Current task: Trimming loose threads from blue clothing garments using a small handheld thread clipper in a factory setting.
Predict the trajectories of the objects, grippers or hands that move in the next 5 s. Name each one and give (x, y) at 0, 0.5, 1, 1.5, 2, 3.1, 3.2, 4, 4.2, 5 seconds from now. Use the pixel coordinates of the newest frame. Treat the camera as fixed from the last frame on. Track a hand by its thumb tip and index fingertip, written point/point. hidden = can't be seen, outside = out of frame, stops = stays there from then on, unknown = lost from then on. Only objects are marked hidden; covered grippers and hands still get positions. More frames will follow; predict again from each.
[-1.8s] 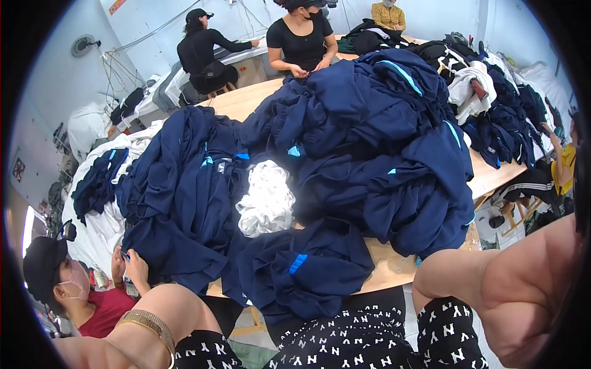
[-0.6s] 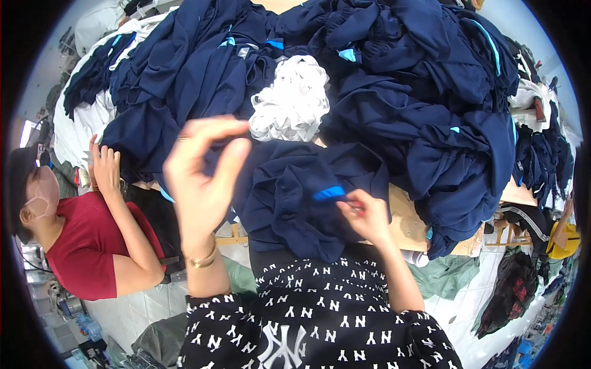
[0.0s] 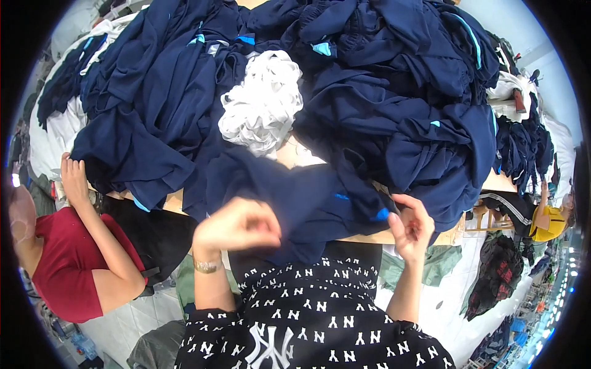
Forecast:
navy garment with bright blue trim: (300, 205) (282, 211) (288, 185) (286, 180) (285, 198) (318, 187) (319, 184) (323, 178) stops
small red-handled thread clipper: (408, 226) (387, 215) (372, 206) (330, 180) (353, 199) (396, 194) (398, 192) (363, 198) (357, 201) (350, 193)
left hand: (279, 244)/(277, 238) (228, 178)/(222, 165) (259, 227)/(244, 230) (237, 152)/(231, 143) (254, 245)/(237, 250) (293, 156)/(325, 156) (295, 155)/(327, 154) (316, 178)/(329, 184) (320, 185)/(331, 192) (307, 173)/(319, 185)
right hand: (390, 214)/(396, 198) (311, 180)/(319, 172) (363, 203)/(362, 200) (318, 178)/(324, 169) (349, 201)/(344, 188) (378, 185)/(367, 177) (380, 185)/(369, 176) (340, 198)/(348, 183) (335, 187)/(343, 180) (340, 199)/(350, 200)

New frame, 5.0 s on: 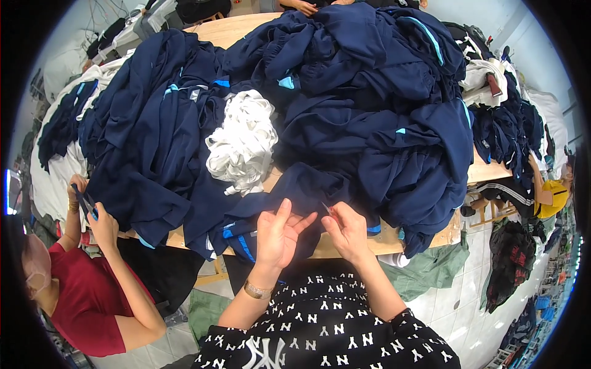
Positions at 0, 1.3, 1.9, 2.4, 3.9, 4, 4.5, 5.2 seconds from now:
navy garment with bright blue trim: (300, 198) (299, 199) (302, 198) (310, 223) (302, 225) stops
small red-handled thread clipper: (330, 212) (321, 220) (329, 216) (366, 190) (336, 217) (334, 219) (327, 219) (328, 220)
left hand: (285, 200)/(296, 209) (288, 201)/(299, 203) (276, 206)/(300, 202) (300, 212)/(301, 205) (298, 201)/(294, 202) stops
right hand: (321, 218)/(332, 218) (310, 226)/(328, 222) (312, 212)/(326, 211) (341, 197)/(352, 202) (324, 227)/(343, 223) (323, 229)/(343, 222) stops

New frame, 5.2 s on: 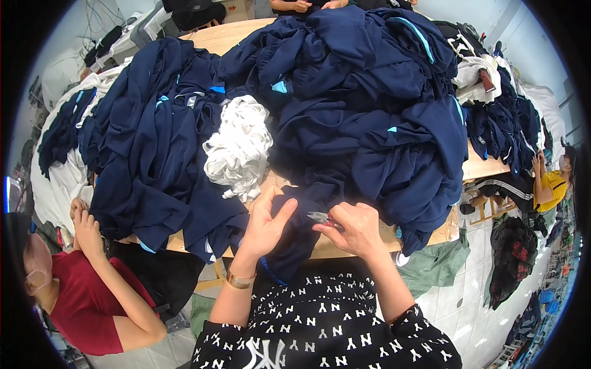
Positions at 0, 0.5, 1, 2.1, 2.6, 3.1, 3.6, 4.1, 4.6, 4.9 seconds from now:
navy garment with bright blue trim: (297, 226) (299, 227) (304, 223) (321, 219) (295, 221) (308, 208) (297, 212) (304, 200) (303, 210) (277, 218)
small red-handled thread clipper: (324, 220) (331, 216) (333, 211) (345, 172) (307, 150) (353, 163) hidden hidden hidden (357, 162)
left hand: (295, 202)/(290, 204) (296, 204)/(288, 204) (301, 205)/(292, 201) (275, 191)/(247, 148) (117, 321)/(106, 340) (207, 234)/(188, 217) (275, 201)/(271, 192) (272, 209)/(263, 211) (242, 192)/(247, 185) (214, 202)/(215, 200)
right hand: (315, 229)/(338, 223) (322, 225)/(342, 221) (324, 219)/(343, 216) (331, 172)/(342, 167) (292, 165)/(303, 152) (325, 164)/(342, 157) (388, 165)/(404, 172) (398, 149)/(414, 156) (378, 162)/(390, 166) (327, 179)/(341, 175)

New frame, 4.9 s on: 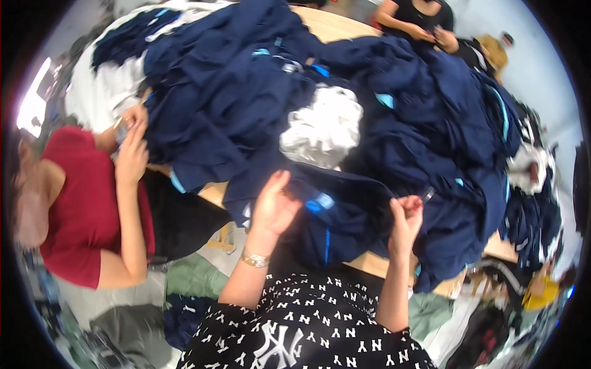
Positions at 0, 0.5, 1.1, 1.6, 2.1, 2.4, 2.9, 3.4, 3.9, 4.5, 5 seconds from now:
navy garment with bright blue trim: (337, 217) (349, 225) (363, 221) (373, 220) (374, 227) (349, 217) (344, 215) (346, 216) (353, 215) (359, 215) (360, 217)
small red-handled thread clipper: (423, 199) (399, 219) (375, 233) (404, 208) (508, 162) (378, 197) (339, 208) (339, 209) (346, 213) (353, 218) (351, 215)
left hand: (283, 175)/(285, 173) (297, 189)/(299, 187) (318, 209)/(336, 208) (325, 203)/(337, 206) (314, 197)/(328, 196) (307, 177)/(316, 181) (308, 195)/(318, 189) (314, 200)/(325, 195) (329, 211)/(335, 208) (335, 211)/(339, 203) (333, 213)/(342, 207)
right hand: (392, 202)/(405, 204) (384, 213)/(397, 212) (361, 232)/(373, 229) (396, 208)/(402, 218) (510, 160)/(496, 164) (367, 202)/(376, 204) (330, 215)/(347, 216) (330, 216)/(347, 217) (341, 222)/(352, 219) (347, 224)/(356, 222) (345, 223)/(357, 220)

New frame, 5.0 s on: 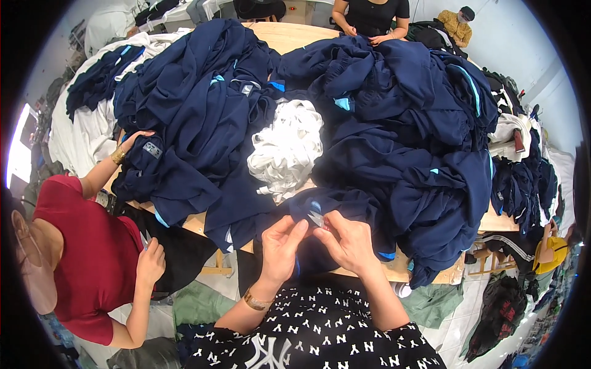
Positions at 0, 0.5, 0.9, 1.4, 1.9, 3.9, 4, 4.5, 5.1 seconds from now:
navy garment with bright blue trim: (323, 223) (306, 227) (288, 268) (287, 266) (293, 235) (308, 261) stops
small red-handled thread clipper: (320, 221) (348, 204) (334, 222) (377, 203) hidden hidden hidden (418, 244) hidden
left hand: (301, 223)/(309, 216) (296, 218)/(300, 215) (307, 227)/(305, 208) (322, 230)/(313, 211) (289, 191)/(294, 192) (281, 230)/(286, 216) (248, 320)/(299, 295) outside outside
right hand: (314, 230)/(328, 225) (341, 215)/(344, 214) (315, 223)/(326, 216) (351, 221)/(361, 194) (334, 210)/(347, 200) (401, 134)/(397, 124) (379, 173)/(373, 172) (508, 235)/(460, 252) unknown

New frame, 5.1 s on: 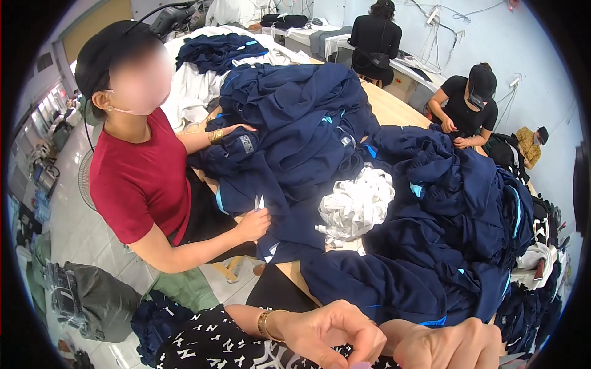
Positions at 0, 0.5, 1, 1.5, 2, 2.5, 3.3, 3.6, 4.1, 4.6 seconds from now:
small red-handled thread clipper: hidden hidden hidden (501, 291) (506, 295) (499, 302) (489, 303) (489, 304) hidden hidden
left hand: outside/(346, 367) outside outside outside outside outside outside outside outside outside

